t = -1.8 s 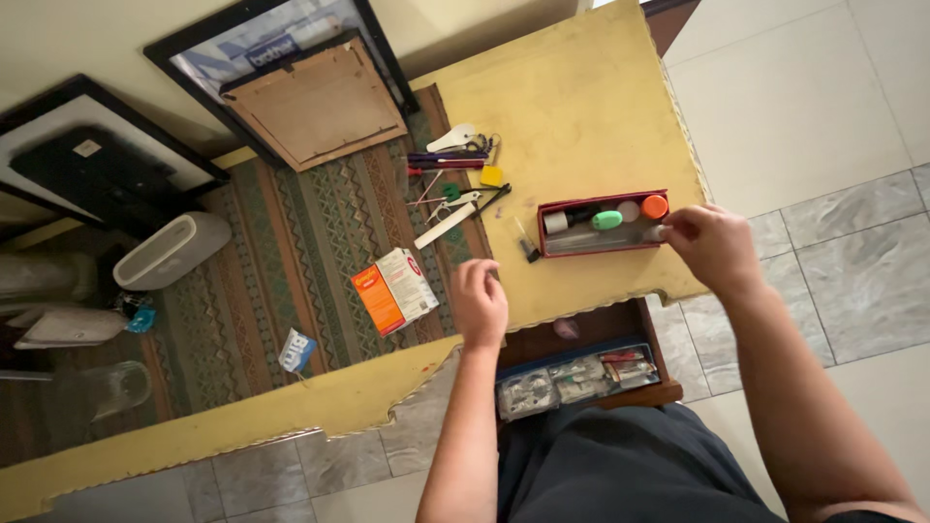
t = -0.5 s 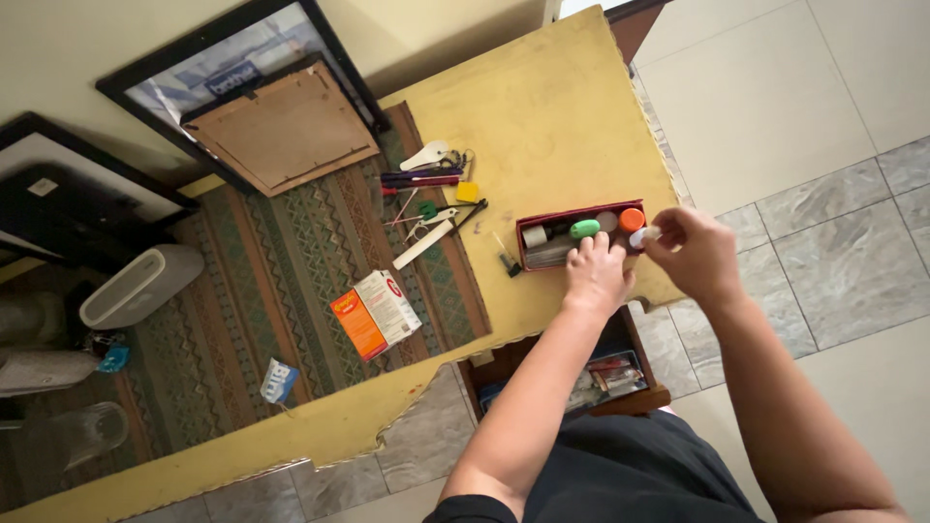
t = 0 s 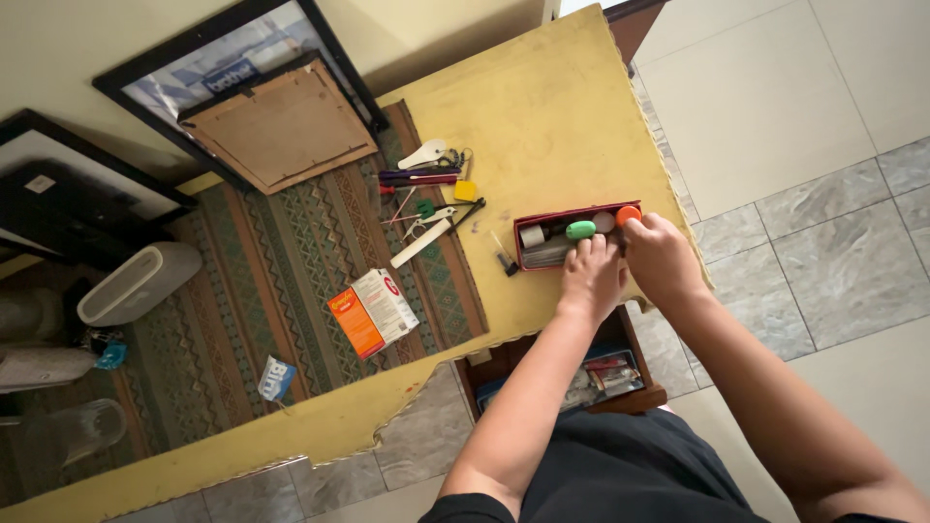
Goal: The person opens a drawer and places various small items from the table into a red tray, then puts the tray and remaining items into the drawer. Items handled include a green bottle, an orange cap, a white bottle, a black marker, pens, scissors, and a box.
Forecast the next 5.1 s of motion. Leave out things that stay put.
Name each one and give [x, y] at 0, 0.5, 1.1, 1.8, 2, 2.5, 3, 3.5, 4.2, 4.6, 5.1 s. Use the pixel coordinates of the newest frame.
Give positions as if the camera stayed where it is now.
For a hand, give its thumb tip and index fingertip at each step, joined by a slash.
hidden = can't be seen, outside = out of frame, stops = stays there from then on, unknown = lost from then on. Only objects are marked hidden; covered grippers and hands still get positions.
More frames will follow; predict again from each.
black folding nail tool: [468, 214] [468, 214] [468, 214] [481, 234] [510, 293] [537, 283] [551, 295] [570, 320] [576, 292] [549, 263] [546, 260]
left hand: [623, 271]/[613, 248] [585, 281]/[592, 250] [451, 288]/[437, 266] [446, 281]/[429, 263] [494, 282]/[492, 272] [512, 295]/[518, 310] [533, 314]/[543, 322] [578, 348]/[584, 352] [550, 324]/[591, 361] [515, 300]/[522, 310] [421, 190]/[423, 172]
right hand: [631, 242]/[634, 247] [636, 232]/[645, 221] [477, 232]/[480, 224] [506, 248]/[498, 237] [519, 287]/[507, 283] [568, 294]/[538, 295] [562, 307]/[574, 301] [576, 337]/[574, 325] [573, 304]/[568, 305] [573, 268]/[557, 251] [567, 281]/[552, 277]

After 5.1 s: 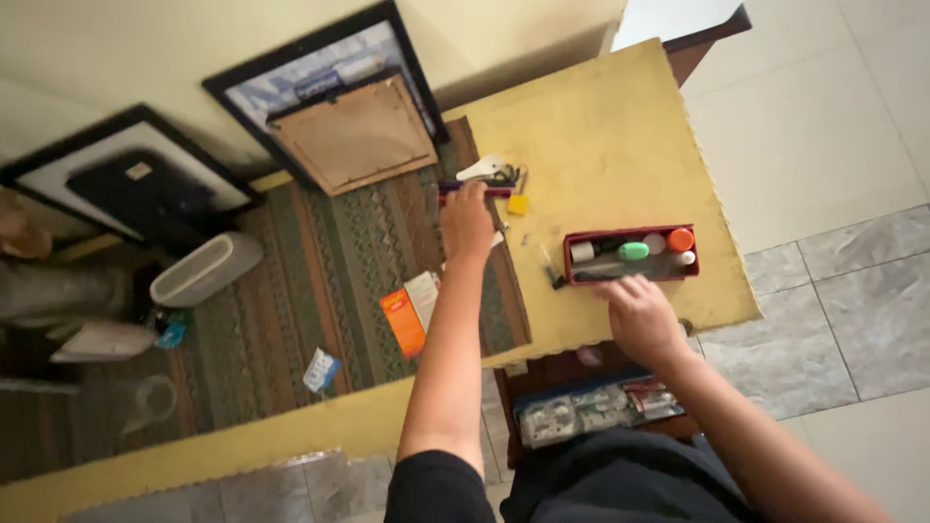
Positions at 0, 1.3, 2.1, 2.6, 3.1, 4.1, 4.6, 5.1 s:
bunch of blue and red pens: [480, 189] [502, 206] [524, 264] [564, 249] [540, 256] [625, 261] [607, 288] [580, 355]
left hand: [479, 201]/[482, 185] [494, 203]/[494, 202] [499, 261]/[506, 236] [493, 262]/[499, 232] [546, 274]/[528, 260] [484, 277]/[482, 267] [603, 296]/[587, 272] [530, 351]/[537, 346]
right hand: [615, 300]/[601, 294] [612, 305]/[602, 298] [545, 265]/[543, 291] [584, 268]/[588, 281] [558, 287]/[566, 281] [646, 299]/[637, 298] [643, 311]/[633, 292] [598, 376]/[605, 367]

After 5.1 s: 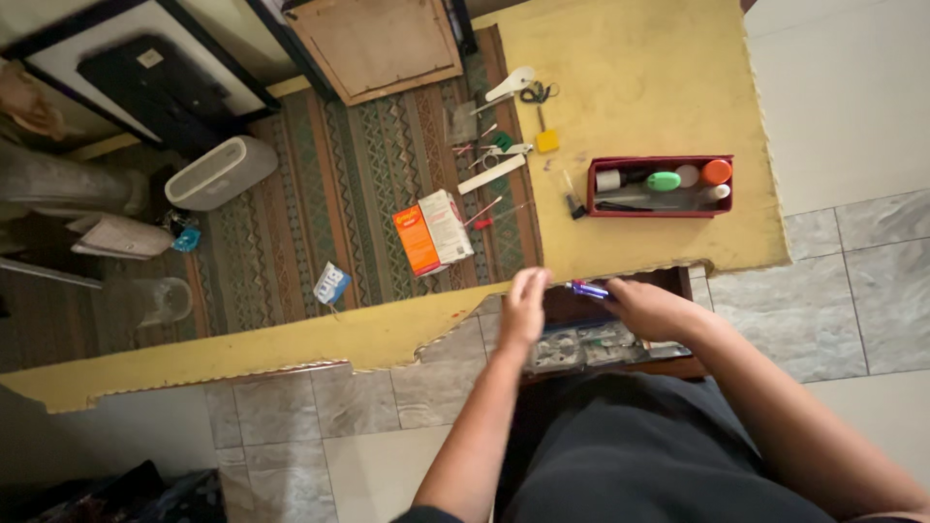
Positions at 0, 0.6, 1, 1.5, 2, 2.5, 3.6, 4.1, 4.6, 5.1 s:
long white nail file: [491, 174] [491, 174] [491, 174] [523, 173] [582, 312] [575, 315] [550, 314] hidden hidden hidden
small pink round object: [600, 293] [600, 293] hidden hidden hidden [601, 293] [572, 295] [546, 298] [548, 295] [539, 295]
left hand: [540, 275]/[548, 275] [526, 323]/[525, 318] [515, 232]/[514, 224] [503, 182]/[507, 176] [555, 315]/[561, 308] [550, 313]/[554, 310] [541, 337]/[545, 331] [555, 344]/[543, 314] [552, 335]/[539, 298] [549, 341]/[538, 306]
right hand: [607, 307]/[614, 301] [557, 317]/[549, 306] [559, 318]/[552, 311] [591, 292]/[585, 283] [597, 321]/[589, 296] [610, 299]/[607, 281] [575, 307]/[580, 283] [549, 303]/[546, 288] [559, 300]/[553, 289] [543, 311]/[531, 302]

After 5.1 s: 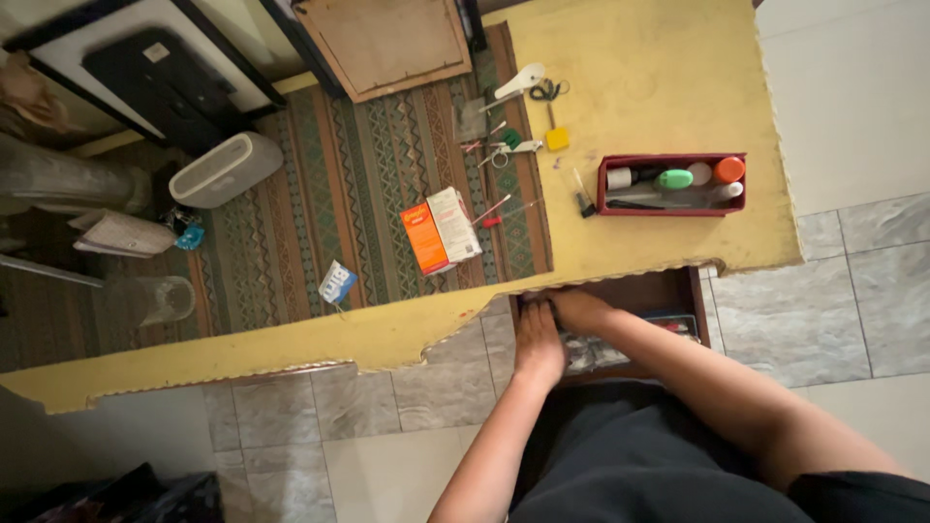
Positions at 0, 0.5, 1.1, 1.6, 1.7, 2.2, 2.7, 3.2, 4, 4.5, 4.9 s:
thin metal tool with red handle: [501, 218] [501, 218] [501, 218] [501, 218] [501, 218] [537, 232] [710, 169] [700, 174] [684, 182] stops
pink cotton swab: [491, 209] [499, 201] [496, 130] [497, 131] [497, 131] [498, 132] hidden hidden [497, 118] [473, 111] [587, 192]
left hand: [554, 337]/[543, 302] [500, 218]/[502, 209] [490, 146]/[491, 134] [487, 121]/[488, 122] [487, 126]/[487, 128] [493, 126]/[490, 123] [487, 138]/[482, 133] [484, 139]/[481, 137] [490, 125]/[488, 120] [471, 81]/[476, 84] [588, 172]/[603, 189]
right hand: [547, 307]/[535, 298] [584, 321]/[577, 310] [592, 335]/[586, 322] [565, 288]/[565, 283] [554, 255]/[541, 240] [547, 264]/[529, 251] [700, 179]/[713, 175] [690, 186]/[696, 182] [663, 228]/[664, 219] [659, 232]/[659, 220] [618, 231]/[622, 214]

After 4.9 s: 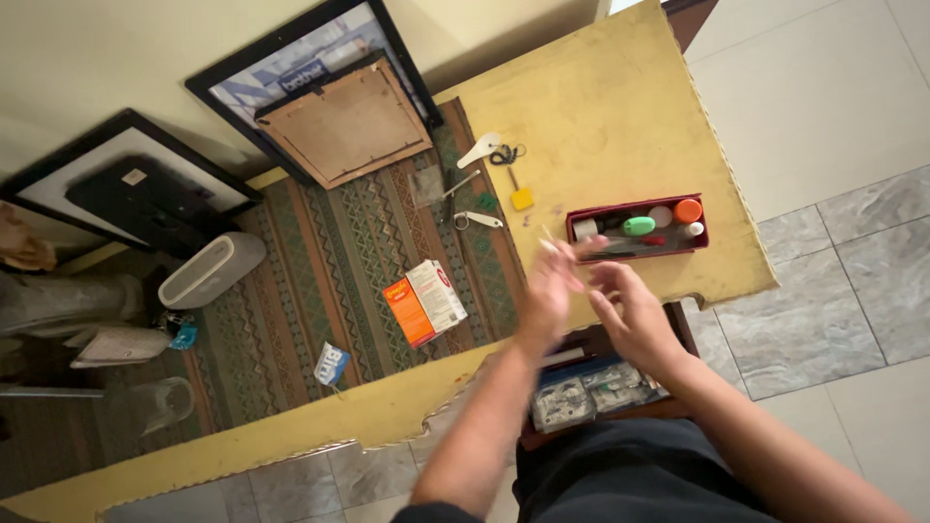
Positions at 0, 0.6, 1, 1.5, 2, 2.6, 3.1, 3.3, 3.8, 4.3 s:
pink cotton swab: [559, 253] [620, 236] hidden hidden hidden hidden hidden hidden hidden hidden
white nail clipper with key ring: [484, 219] [480, 222] [493, 227] [582, 266] [614, 252] [605, 250] stops
small clear tube with black cap: [556, 253] [556, 253] [556, 253] hidden hidden [548, 256] [614, 276] [617, 343] [616, 335] hidden
left hand: [552, 248]/[569, 261] [496, 238]/[489, 211] [487, 225]/[487, 219] [590, 271]/[577, 264] [484, 237]/[476, 229] [532, 245]/[539, 238] [587, 282]/[598, 277] [595, 342]/[601, 325] [527, 353]/[521, 344] [550, 387]/[547, 374]
right hand: [592, 297]/[594, 279] [638, 243]/[640, 240] [642, 248]/[639, 241] [602, 275]/[588, 271] [642, 249]/[628, 237] [656, 261]/[644, 259] [636, 280]/[634, 266] [624, 301]/[624, 290] [636, 359]/[626, 331] [549, 367]/[539, 359]

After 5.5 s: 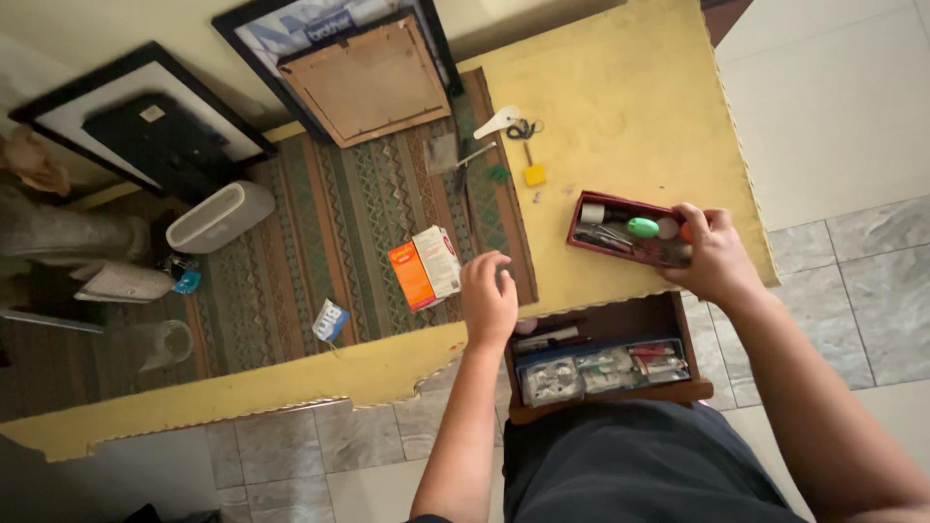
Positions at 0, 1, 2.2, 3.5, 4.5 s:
red rectangular tray: [634, 231] [686, 366] [692, 372] [656, 328] [648, 330]
small white bottle: [683, 253] [747, 400] [751, 410] [666, 351] [648, 348]
left hand: [505, 274]/[505, 263] [599, 429]/[606, 397] [618, 413]/[619, 395] [626, 331]/[620, 309] [624, 330]/[619, 306]
right hand: [664, 270]/[680, 206] [711, 403]/[727, 351] [720, 422]/[742, 367] [660, 380]/[701, 325] [656, 367]/[690, 340]

